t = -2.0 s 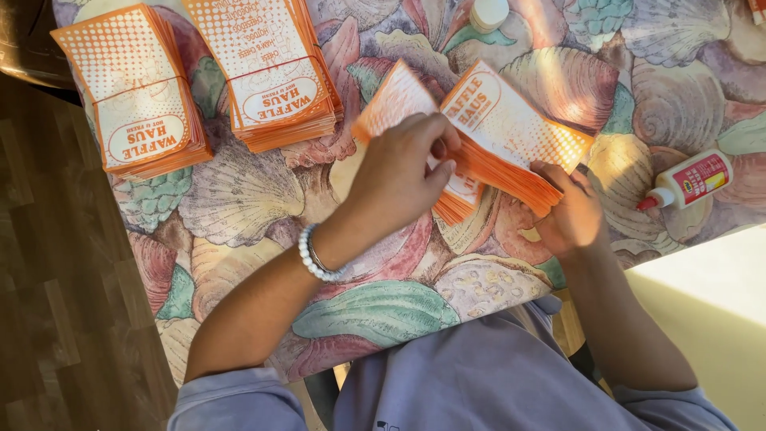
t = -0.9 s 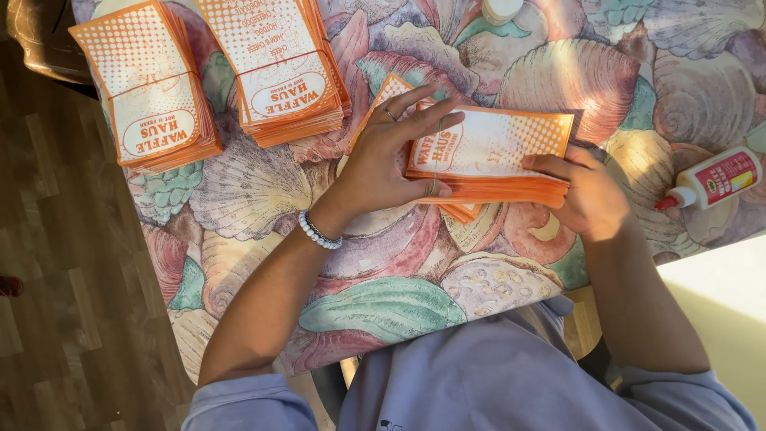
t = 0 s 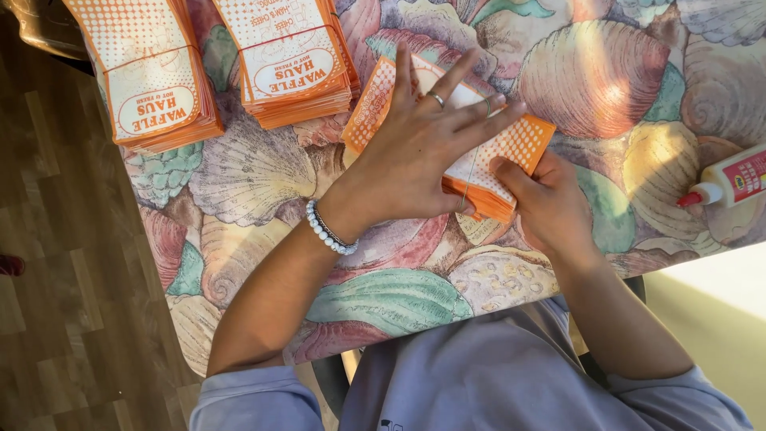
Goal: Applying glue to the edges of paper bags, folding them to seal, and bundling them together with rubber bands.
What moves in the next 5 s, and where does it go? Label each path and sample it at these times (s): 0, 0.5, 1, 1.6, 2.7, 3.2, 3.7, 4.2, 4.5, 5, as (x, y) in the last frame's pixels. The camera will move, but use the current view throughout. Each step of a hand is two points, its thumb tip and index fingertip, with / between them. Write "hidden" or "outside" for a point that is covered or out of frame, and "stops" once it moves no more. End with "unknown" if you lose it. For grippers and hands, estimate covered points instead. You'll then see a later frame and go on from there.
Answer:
green-banded bundle of orange paper bags: (479, 146) (458, 142) (478, 155) (499, 163) (502, 146) (481, 165) (468, 141) (474, 138) (475, 154) (478, 159)
left hand: (465, 209)/(521, 105) (367, 126)/(354, 75) (422, 200)/(392, 111) (448, 197)/(427, 109) (408, 162)/(431, 117) (401, 160)/(430, 132) (397, 173)/(390, 110) (407, 153)/(407, 123) (409, 159)/(408, 134) (415, 174)/(413, 147)
right hand: (496, 161)/(506, 176) (496, 166)/(489, 158) (512, 187)/(554, 135) (539, 199)/(596, 97) (529, 164)/(542, 139) (462, 198)/(452, 191) (452, 176)/(445, 167) (475, 171)/(470, 187) (465, 205)/(473, 217) (480, 205)/(444, 193)

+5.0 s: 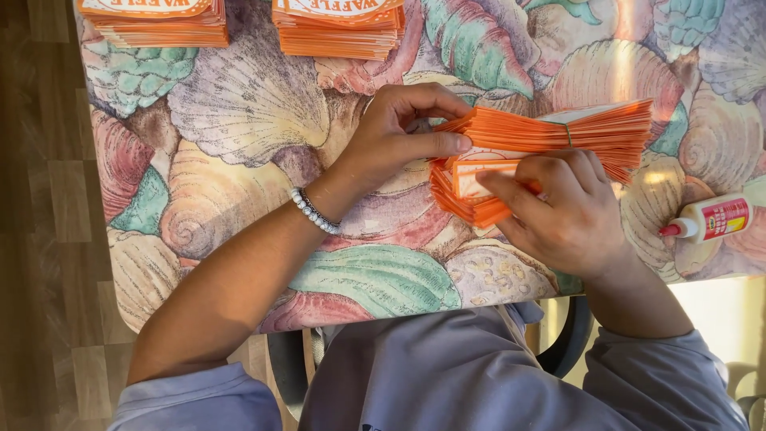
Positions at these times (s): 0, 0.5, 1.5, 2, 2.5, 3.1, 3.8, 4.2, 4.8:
left hand: (471, 144)/(473, 116) (471, 136)/(471, 108) (471, 134)/(471, 110) (469, 124)/(472, 99) (469, 123)/(471, 98) (472, 164)/(483, 105) (472, 155)/(479, 117) (472, 152)/(479, 120) (475, 127)/(478, 122)
right hand: (518, 194)/(487, 174) (505, 206)/(493, 203) (500, 192)/(493, 175) (513, 196)/(500, 194) (512, 197)/(502, 196) (511, 203)/(501, 197) (505, 188)/(495, 171) (496, 189)/(496, 166) (509, 191)/(495, 186)

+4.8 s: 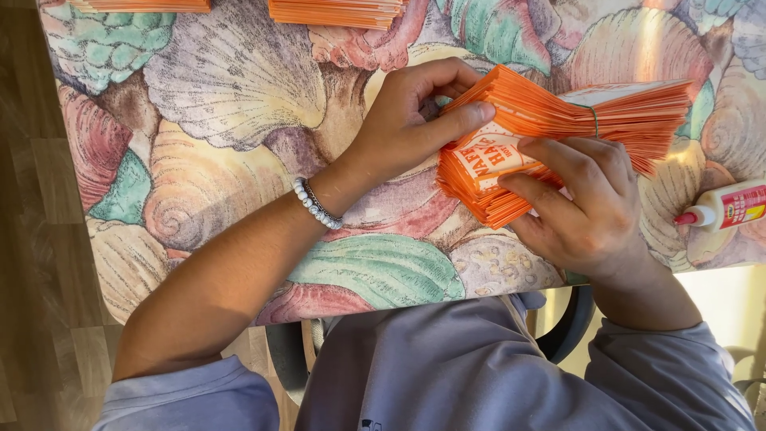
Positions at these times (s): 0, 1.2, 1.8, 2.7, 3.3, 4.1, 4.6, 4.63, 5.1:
right hand: (523, 180)/(508, 175) (511, 189)/(508, 185) (518, 197)/(514, 192) (520, 194)/(513, 191) (520, 208)/(510, 193) (521, 206)/(513, 193) (526, 201)/(513, 202) (523, 204)/(513, 201) (525, 201)/(514, 178)

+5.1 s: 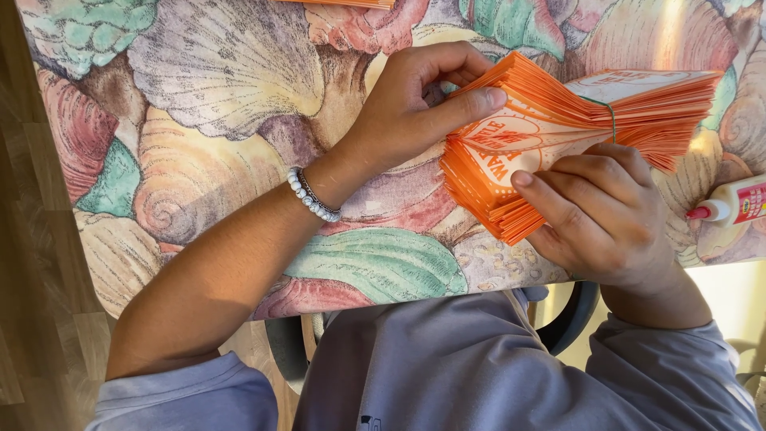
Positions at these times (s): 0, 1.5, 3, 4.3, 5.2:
green-banded bundle of orange paper bags: (572, 127) (593, 123) (586, 147) (623, 130) outside
loose stack of orange paper bags: hidden hidden hidden (526, 84) (551, 46)
left hand: (502, 97)/(500, 93) (504, 152)/(540, 89) (504, 130)/(530, 97) (516, 106)/(519, 73) (531, 48)/(531, 24)
right hand: (535, 198)/(523, 174) (563, 171)/(533, 174) (620, 187)/(619, 191) (710, 132)/(722, 131) outside

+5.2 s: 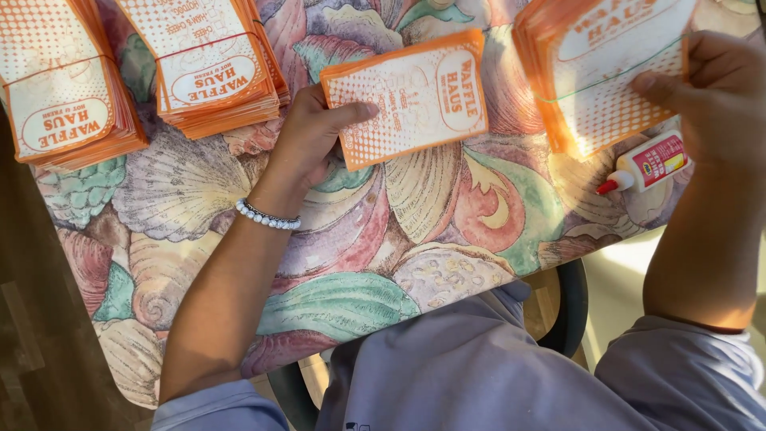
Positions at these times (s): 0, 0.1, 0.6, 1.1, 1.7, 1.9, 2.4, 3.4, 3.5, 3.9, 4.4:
green-banded bundle of orange paper bags: (610, 66) (585, 64) (556, 47) (630, 63) (702, 48) (542, 17) (485, 20) (470, 4) (472, 5) outside outside
loose stack of orange paper bags: (407, 101) (408, 116) (437, 164) (445, 191) (446, 190) (449, 181) (450, 151) (445, 162) stops
left hand: (376, 113)/(376, 95) (377, 124)/(377, 103) (387, 166)/(398, 140) (395, 190)/(387, 181) (393, 191)/(403, 176) (397, 179)/(405, 153) (406, 169)/(402, 142) (416, 172)/(350, 98) (430, 139)/(334, 61) (402, 25)/outside (404, 18)/outside
right hand: (632, 82)/(649, 63) (612, 85)/(621, 62) (586, 52)/(588, 30) (641, 43)/(635, 40) (663, 48)/(649, 58) (580, 21)/(604, 13) (515, 21)/outside (514, 13)/outside (515, 14)/outside (504, 27)/outside (499, 17)/outside

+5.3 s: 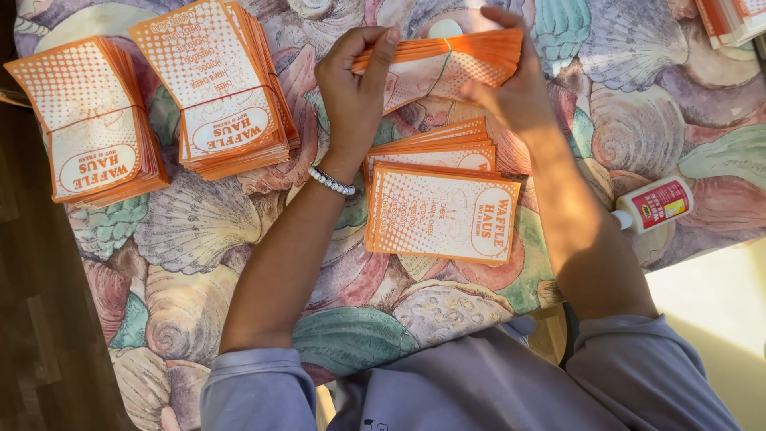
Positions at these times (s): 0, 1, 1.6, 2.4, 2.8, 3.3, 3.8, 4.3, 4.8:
green-banded bundle of orange paper bags: (440, 66) (416, 37) (414, 39) (414, 36) (402, 33) (405, 37) (412, 41) (410, 38) (404, 44)
left hand: (392, 33)/(397, 39) (392, 38)/(385, 37) (395, 50)/(389, 34) (381, 51)/(381, 29) (372, 47)/(370, 24) (381, 51)/(379, 33) (383, 52)/(382, 36) (385, 54)/(379, 36) (380, 77)/(378, 53)

